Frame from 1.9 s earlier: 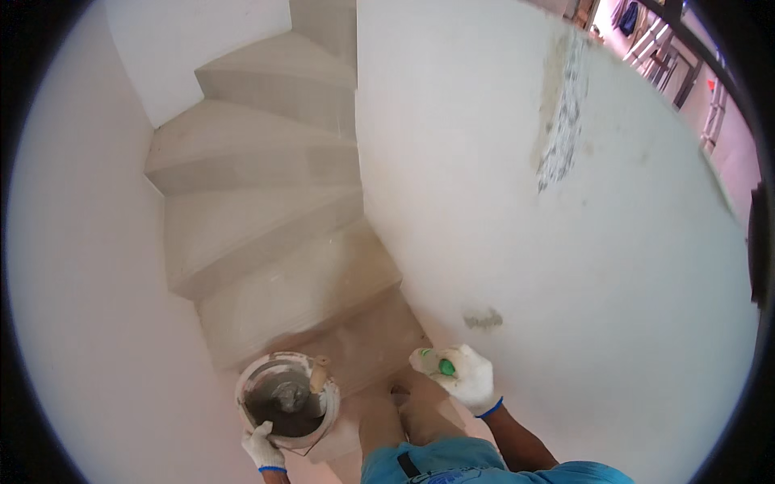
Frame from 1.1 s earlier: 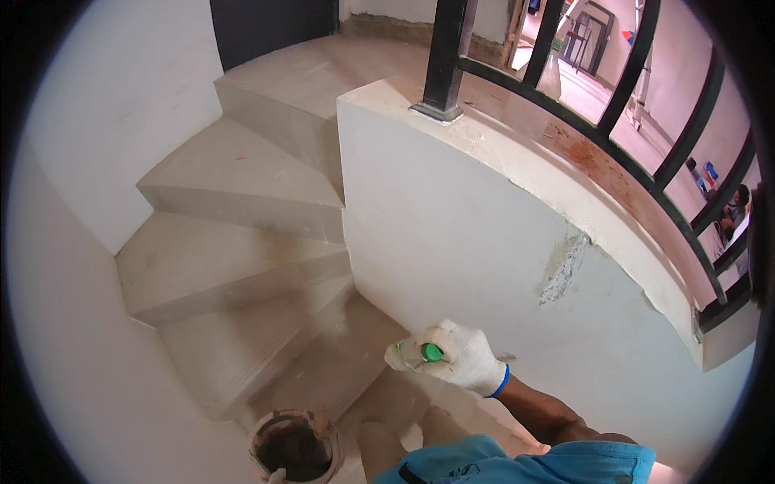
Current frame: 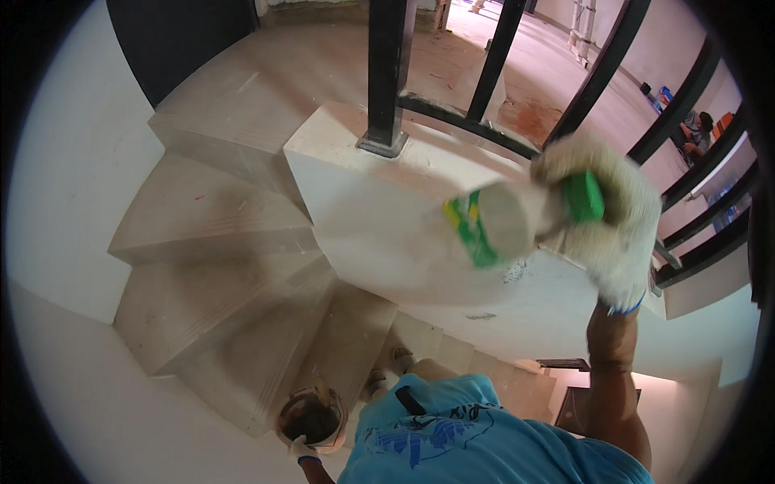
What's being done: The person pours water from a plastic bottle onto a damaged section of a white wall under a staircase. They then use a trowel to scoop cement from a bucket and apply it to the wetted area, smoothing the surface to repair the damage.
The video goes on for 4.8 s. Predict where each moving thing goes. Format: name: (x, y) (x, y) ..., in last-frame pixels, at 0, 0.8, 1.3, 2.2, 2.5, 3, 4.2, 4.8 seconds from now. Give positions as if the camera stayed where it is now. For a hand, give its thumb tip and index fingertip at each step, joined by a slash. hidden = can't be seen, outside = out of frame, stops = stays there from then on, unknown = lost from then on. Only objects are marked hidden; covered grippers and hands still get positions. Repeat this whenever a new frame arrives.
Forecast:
clear plastic Sprite bottle with green cap: (499, 223) (472, 128) (468, 123) (431, 125) (431, 246) (502, 345) (514, 367) (533, 336)
bucket of cement with trowel: (311, 419) (300, 424) (304, 421) (309, 407) (301, 425) (295, 417) (289, 396) (297, 401)
left hand: (303, 436)/(295, 431) (288, 430)/(284, 427) (289, 412)/(285, 408) (301, 394)/(296, 391) (296, 429)/(291, 426) (283, 434)/(279, 431) (272, 410)/(270, 407) (280, 416)/(280, 415)
right hand: (525, 238)/(546, 175) (476, 94)/(479, 72) (443, 124)/(475, 78) (416, 154)/(436, 123) (417, 280)/(415, 236) (490, 372)/(481, 332) (521, 386)/(504, 346) (526, 359)/(518, 332)

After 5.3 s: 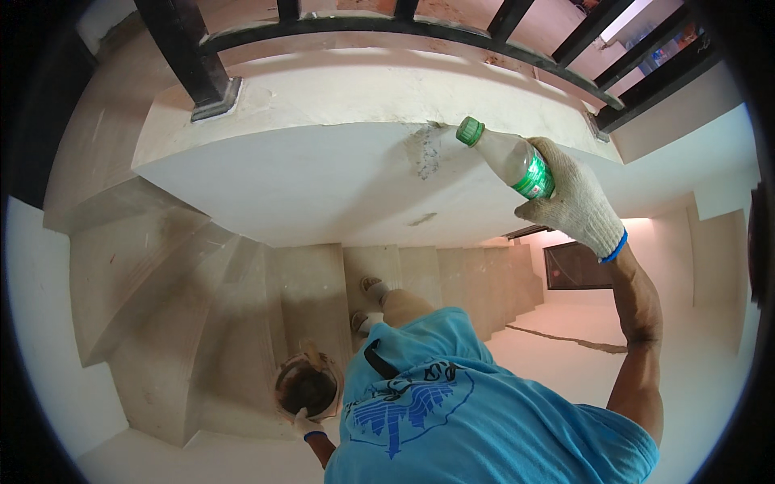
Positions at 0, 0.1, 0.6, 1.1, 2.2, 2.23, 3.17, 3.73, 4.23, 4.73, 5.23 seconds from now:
clear plastic Sprite bottle with green cap: (521, 167) (521, 163) (516, 157) (498, 202) (480, 214) (480, 213) (482, 214) (482, 213) (470, 216) (469, 222) (464, 221)
right hand: (523, 212)/(523, 151) (528, 207)/(529, 145) (524, 199)/(523, 142) (506, 223)/(491, 205) (510, 187)/(453, 209) (510, 187)/(453, 210) (516, 177)/(457, 208) (511, 172)/(456, 208) (481, 220)/(459, 218) (480, 213)/(458, 222) (472, 225)/(456, 223)

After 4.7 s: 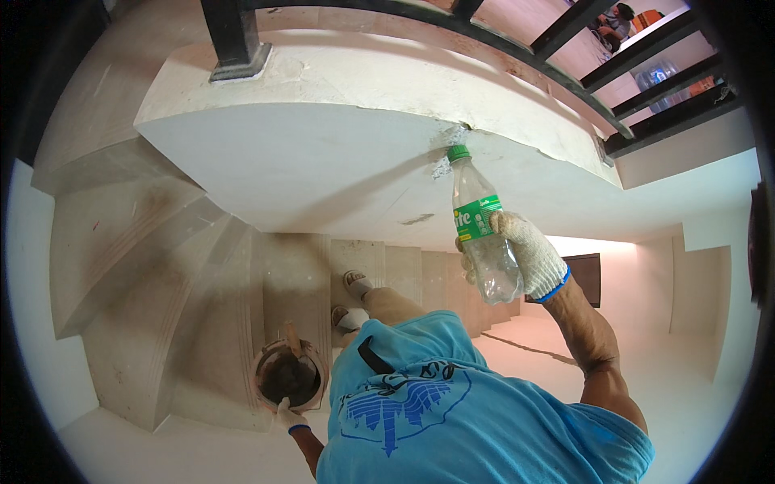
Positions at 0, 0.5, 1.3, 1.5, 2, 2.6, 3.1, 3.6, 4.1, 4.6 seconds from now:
clear plastic Sprite bottle with green cap: (481, 225) (474, 224) (520, 201) (533, 170) (530, 156) (536, 136) (525, 128) (525, 126) (520, 229) (471, 264)
right hand: (496, 218)/(467, 224) (484, 229)/(464, 225) (504, 239)/(526, 183) (532, 213)/(547, 147) (542, 201)/(546, 140) (560, 169)/(556, 114) (558, 155)/(547, 103) (557, 151)/(547, 101) (521, 256)/(512, 210) (488, 265)/(453, 252)

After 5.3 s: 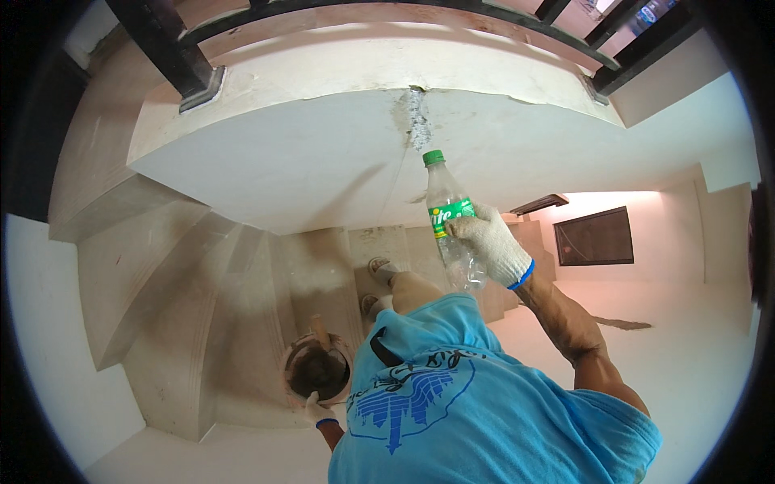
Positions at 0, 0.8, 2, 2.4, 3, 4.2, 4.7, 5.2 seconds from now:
clear plastic Sprite bottle with green cap: (452, 221) (456, 199) (472, 179) (474, 182) (467, 187) (459, 204) (464, 217) (457, 221)
bucket of cement with trowel: (318, 369) (319, 371) (332, 370) (335, 370) (333, 371) (331, 374) (330, 373) (324, 374)
left hand: (315, 394)/(310, 391) (316, 396)/(308, 391) (329, 395)/(320, 391) (331, 393)/(323, 391) (331, 396)/(319, 391) (329, 399)/(316, 395) (327, 399)/(315, 394) (322, 398)/(309, 393)
right hand: (449, 226)/(443, 216) (452, 193)/(446, 198) (477, 144)/(448, 169) (478, 155)/(449, 174) (470, 173)/(448, 183) (451, 198)/(449, 196) (458, 223)/(452, 208) (450, 223)/(447, 214)

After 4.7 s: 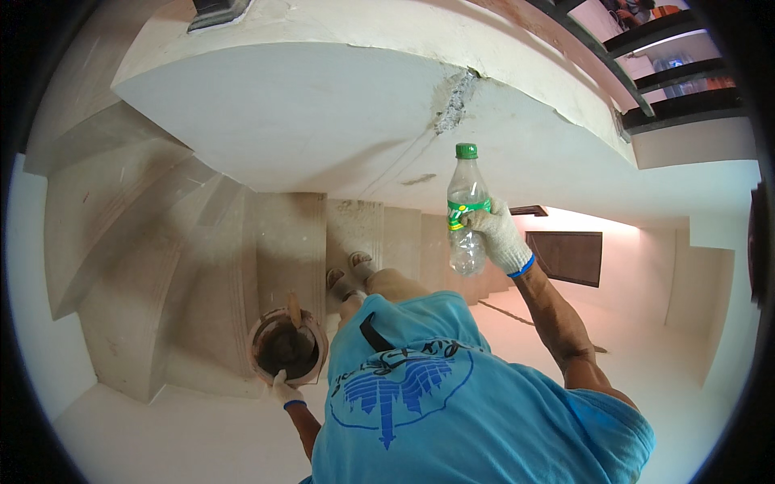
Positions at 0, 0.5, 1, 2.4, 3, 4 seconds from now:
clear plastic Sprite bottle with green cap: (467, 212) (458, 215) (462, 205) (441, 236) (430, 218) (426, 215)
bucket of cement with trowel: (288, 346) (283, 347) (287, 350) (279, 350) (276, 356) (280, 357)
left hand: (284, 373)/(271, 366) (278, 372)/(266, 365) (281, 375)/(270, 368) (271, 376)/(262, 368) (269, 384)/(259, 378) (273, 384)/(261, 378)
right hand: (461, 217)/(456, 200) (452, 215)/(448, 205) (457, 196)/(451, 195) (437, 235)/(437, 223) (426, 218)/(428, 215) (424, 214)/(424, 213)

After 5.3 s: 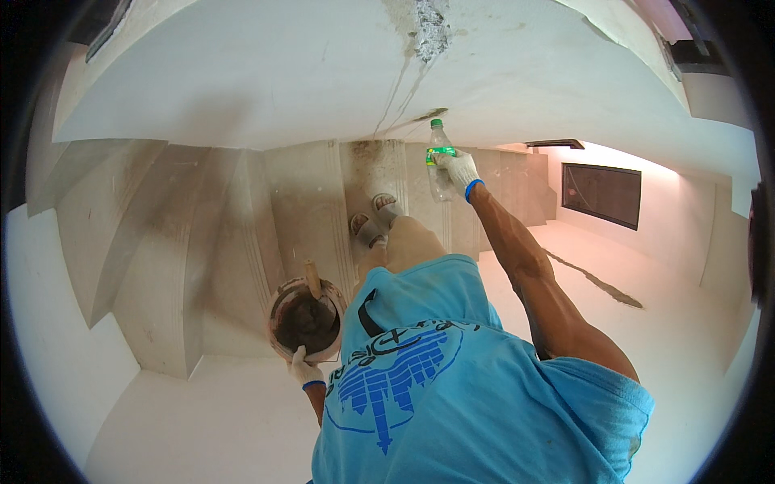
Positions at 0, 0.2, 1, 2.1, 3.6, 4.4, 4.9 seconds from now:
clear plastic Sprite bottle with green cap: (441, 160) (438, 160) (428, 159) (432, 160) (440, 168) (532, 173) (551, 127)
right hand: (435, 155)/(434, 155) (432, 155)/(433, 155) (421, 156)/(423, 157) (427, 158)/(428, 157) (436, 165)/(437, 165) (527, 177)/(516, 158) (547, 119)/(531, 115)

